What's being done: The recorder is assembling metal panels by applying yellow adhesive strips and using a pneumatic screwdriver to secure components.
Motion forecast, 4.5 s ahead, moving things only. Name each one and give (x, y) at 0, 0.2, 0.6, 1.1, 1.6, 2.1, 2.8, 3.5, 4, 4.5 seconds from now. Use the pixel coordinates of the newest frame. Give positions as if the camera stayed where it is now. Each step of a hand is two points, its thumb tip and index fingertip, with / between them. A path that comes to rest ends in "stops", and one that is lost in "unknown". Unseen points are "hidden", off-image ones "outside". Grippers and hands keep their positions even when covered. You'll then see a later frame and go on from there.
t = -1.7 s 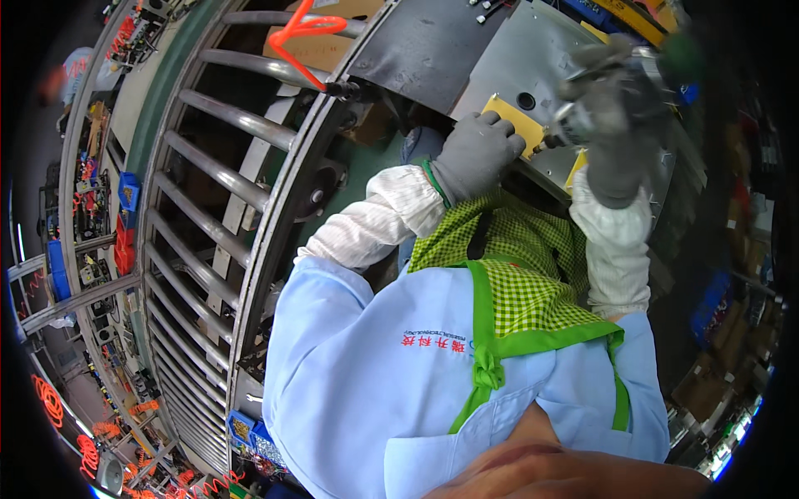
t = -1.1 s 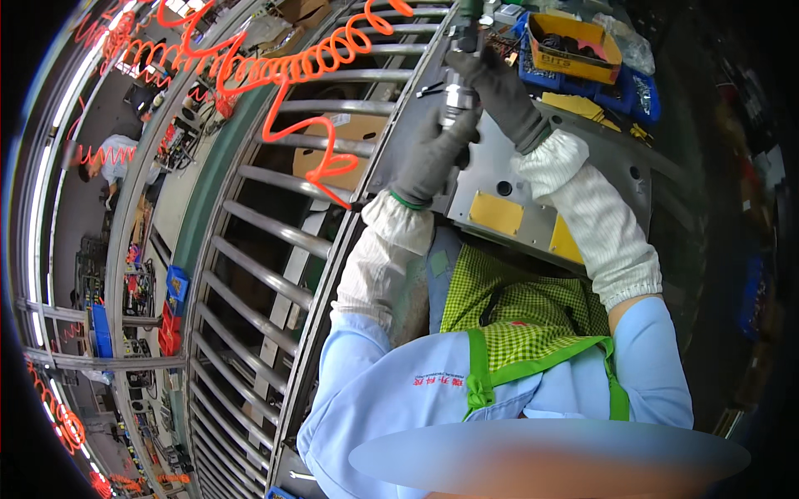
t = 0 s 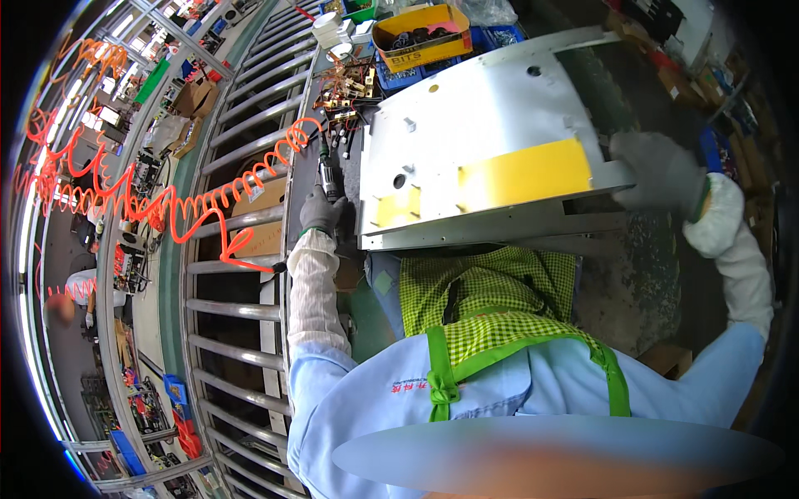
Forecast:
metal panel with yellow strips: (481, 140) (575, 103) (709, 143) (615, 183) (548, 177) (498, 181) (510, 189) (512, 169) hidden hidden
left hand: (343, 200)/(319, 192) (340, 200)/(312, 188) (446, 128)/(440, 101) (517, 159)/(514, 133) (520, 159)/(513, 134) (520, 164)/(514, 136) (520, 164)/(515, 138) (526, 159)/(519, 136) (432, 107)/(428, 86) (430, 109)/(418, 84)
right hand: (627, 195)/(624, 163) (713, 198)/(717, 157) (730, 211)/(730, 202) (619, 181)/(617, 190) (551, 160)/(546, 166) (507, 170)/(514, 171) (494, 199)/(499, 203) (504, 188)/(508, 192) (620, 90)/(622, 89) (495, 117)/(498, 95)

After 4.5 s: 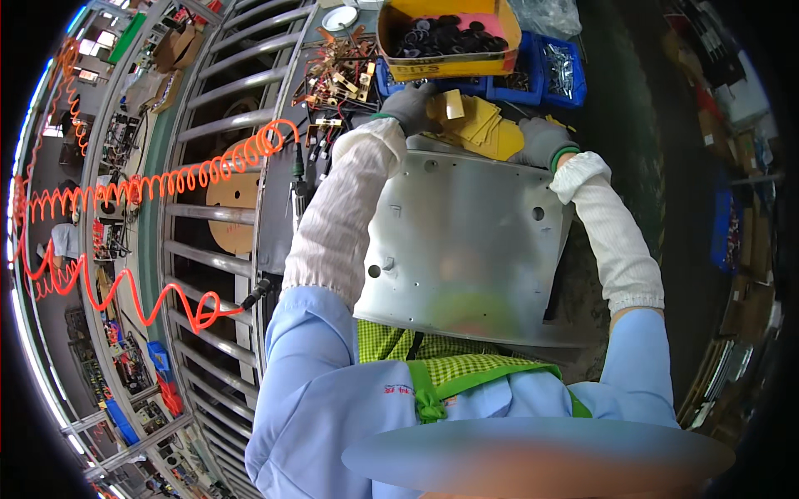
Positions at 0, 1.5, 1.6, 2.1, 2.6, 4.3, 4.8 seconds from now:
short yellow strip: (447, 106) (343, 292) (352, 300) (370, 299) (376, 298) (363, 309) (363, 309)
long yellow strip: hidden (551, 206) (531, 258) (475, 304) (474, 319) (464, 318) (464, 318)
left hand: (438, 128)/(429, 89) (349, 297)/(340, 259) (351, 300)/(347, 264) (373, 291)/(376, 260) (374, 296)/(379, 270) (370, 167)/(380, 165) (354, 260)/(355, 252)
right hand: (514, 160)/(526, 128) (614, 207)/(615, 184) (592, 248)/(594, 228) (519, 291)/(530, 271) (484, 304)/(468, 268) (458, 164)/(453, 152) (391, 269)/(383, 263)

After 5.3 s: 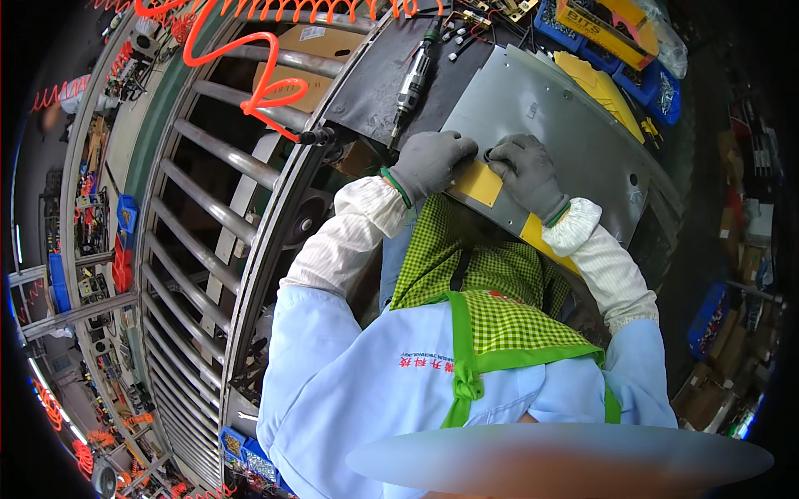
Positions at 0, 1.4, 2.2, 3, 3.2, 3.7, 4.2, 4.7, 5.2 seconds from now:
black rubber grommet: hidden hidden hidden hidden hidden hidden hidden (654, 194) (615, 168)
left hand: (459, 166)/(469, 151) (463, 169)/(489, 157) (464, 183)/(492, 170) (477, 160)/(490, 144) (477, 164)/(487, 154) (480, 130)/(487, 119) (536, 77)/(580, 107) (658, 185)/(657, 182) (615, 171)/(626, 159)
right hand: (494, 162)/(495, 156) (510, 148)/(499, 130) (505, 150)/(498, 128) (508, 150)/(504, 123) (509, 147)/(502, 118) (502, 134)/(500, 115) (567, 152)/(569, 127) (663, 200)/(664, 187) (639, 190)/(639, 180)

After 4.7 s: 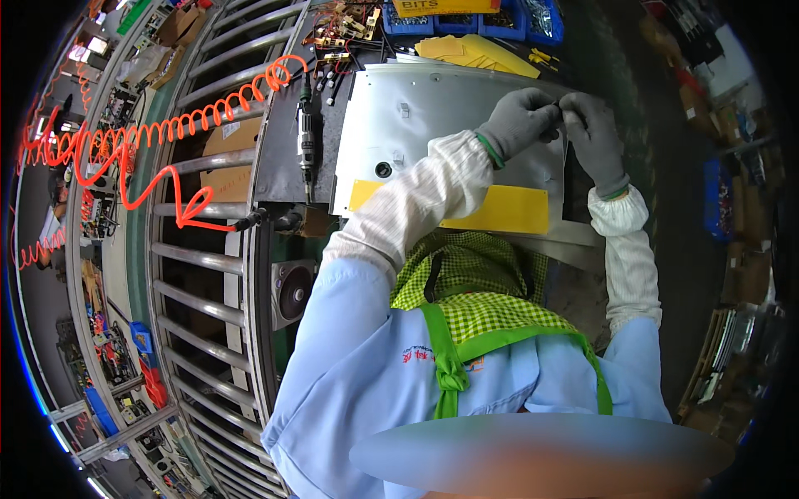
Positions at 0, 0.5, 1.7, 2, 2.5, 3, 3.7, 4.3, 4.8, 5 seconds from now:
pneumatic screwdriver: (305, 131) (305, 131) (305, 131) (305, 131) (305, 131) (305, 131) (305, 131) (305, 131) (297, 119) (268, 95)
black rubber grommet: (556, 115) (520, 113) (536, 113) stops
left hand: (554, 103)/(556, 102) (520, 117)/(526, 99) (524, 127)/(536, 111) (528, 124)/(542, 105) (529, 128)/(541, 111) (528, 125)/(539, 110) (529, 120)/(531, 96) (313, 134)/(289, 127) (316, 140)/(286, 125) (296, 118)/(274, 102)
right hand: (566, 114)/(561, 102) (555, 120)/(550, 111) (548, 120)/(538, 107) (551, 117)/(536, 104) (550, 116)/(534, 102) (550, 112)/(535, 98) (545, 107)/(535, 95) (464, 82)/(464, 72) (461, 48)/(464, 40) (409, 88)/(401, 67)

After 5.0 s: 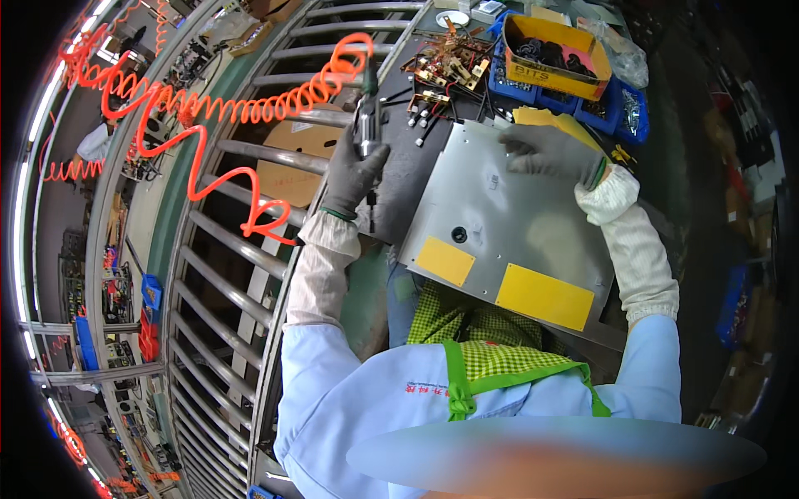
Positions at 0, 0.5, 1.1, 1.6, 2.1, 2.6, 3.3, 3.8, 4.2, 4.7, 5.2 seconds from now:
pneumatic screwdriver: (368, 122) (680, 183) (659, 220) (657, 223) (652, 220) (656, 219) (705, 284) (692, 290) (684, 307) (667, 303) (663, 306)
small metal screw: hidden hidden hidden hidden hidden hidden (565, 196) (579, 243) (591, 291) (602, 293) (606, 308)
left hand: (387, 152)/(366, 125) (616, 210)/(618, 101) (615, 104)/(615, 95) (622, 99)/(618, 100) (615, 81)/(619, 83) (622, 83)/(624, 86) (556, 182)/(568, 197) (566, 239)/(578, 238) (576, 266)/(584, 273) (589, 283)/(590, 279) (562, 279)/(560, 270)
right hand: (510, 166)/(503, 137) (629, 179)/(637, 136) (619, 222)/(635, 200) (616, 227)/(630, 203) (614, 224)/(627, 202) (618, 219)/(634, 195) (691, 264)/(708, 235) (692, 269)/(714, 239) (690, 302)/(706, 259) (645, 285)/(658, 270) (649, 289)/(661, 273)

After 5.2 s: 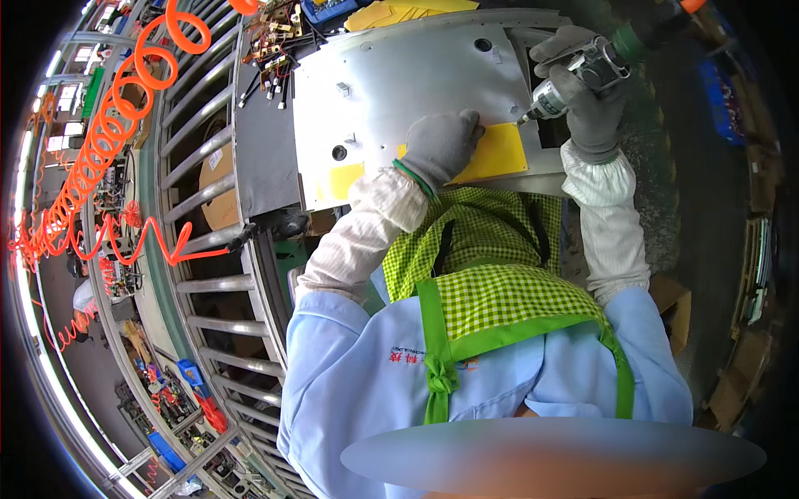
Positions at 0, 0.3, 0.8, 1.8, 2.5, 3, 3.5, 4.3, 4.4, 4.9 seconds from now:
pneumatic screwdriver: (584, 75) (593, 80) (593, 84) (577, 59) (583, 64) (572, 72) (574, 71) (570, 70) (570, 70) (565, 64)
left hand: (479, 132)/(473, 125) (488, 147)/(477, 132) (494, 142)/(481, 131) (504, 136)/(489, 126) (506, 137)/(491, 127) (508, 138)/(495, 127) (417, 157)/(409, 136) (421, 166)/(412, 135) stops
right hand: (556, 71)/(555, 45) (558, 74)/(563, 49) (558, 73)/(564, 52) (556, 44)/(559, 20) (551, 57)/(557, 32) (535, 65)/(545, 37) (539, 62)/(546, 36) (536, 66)/(543, 38) (536, 63)/(543, 38) (534, 59)/(534, 36)

